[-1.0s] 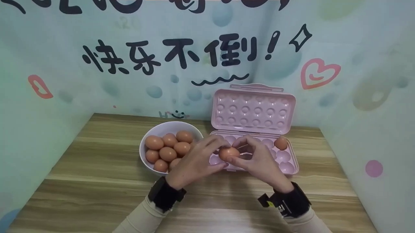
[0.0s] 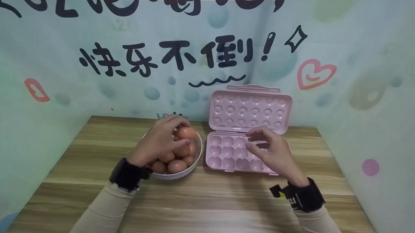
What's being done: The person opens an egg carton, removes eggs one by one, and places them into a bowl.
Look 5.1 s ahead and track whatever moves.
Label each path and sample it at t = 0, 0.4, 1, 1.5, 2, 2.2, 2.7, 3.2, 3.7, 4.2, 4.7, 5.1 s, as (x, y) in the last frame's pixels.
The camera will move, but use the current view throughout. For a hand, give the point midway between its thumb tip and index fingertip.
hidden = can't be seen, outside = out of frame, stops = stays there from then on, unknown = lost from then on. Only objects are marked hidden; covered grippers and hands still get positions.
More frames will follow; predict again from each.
brown egg: (187, 134) (164, 127) (160, 134) stops
brown egg: (279, 142) (279, 142) (279, 142) (279, 142) (279, 142) (279, 142) (278, 142) (278, 142) (278, 141) (260, 140) (240, 157) (233, 156)
left hand: (189, 130) (167, 122) (160, 128) (161, 127) (180, 127) (192, 132) (217, 151) (223, 158) (222, 158) (224, 150) (235, 154) (233, 151)
right hand: (245, 136) (249, 134) (250, 135) (253, 134) (268, 128) (272, 130) (272, 136) (276, 143) (275, 140) (258, 137) (239, 152) (240, 151)

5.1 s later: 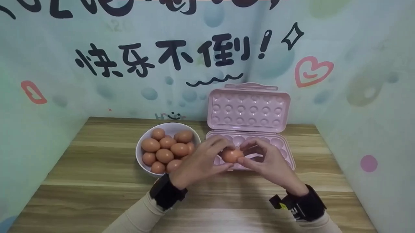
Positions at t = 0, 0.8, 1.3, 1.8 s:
brown egg: (232, 155) (178, 127) (171, 131) (172, 131)
left hand: (232, 150) (180, 123) (173, 126) (172, 126)
right hand: (239, 149) (259, 136) stops

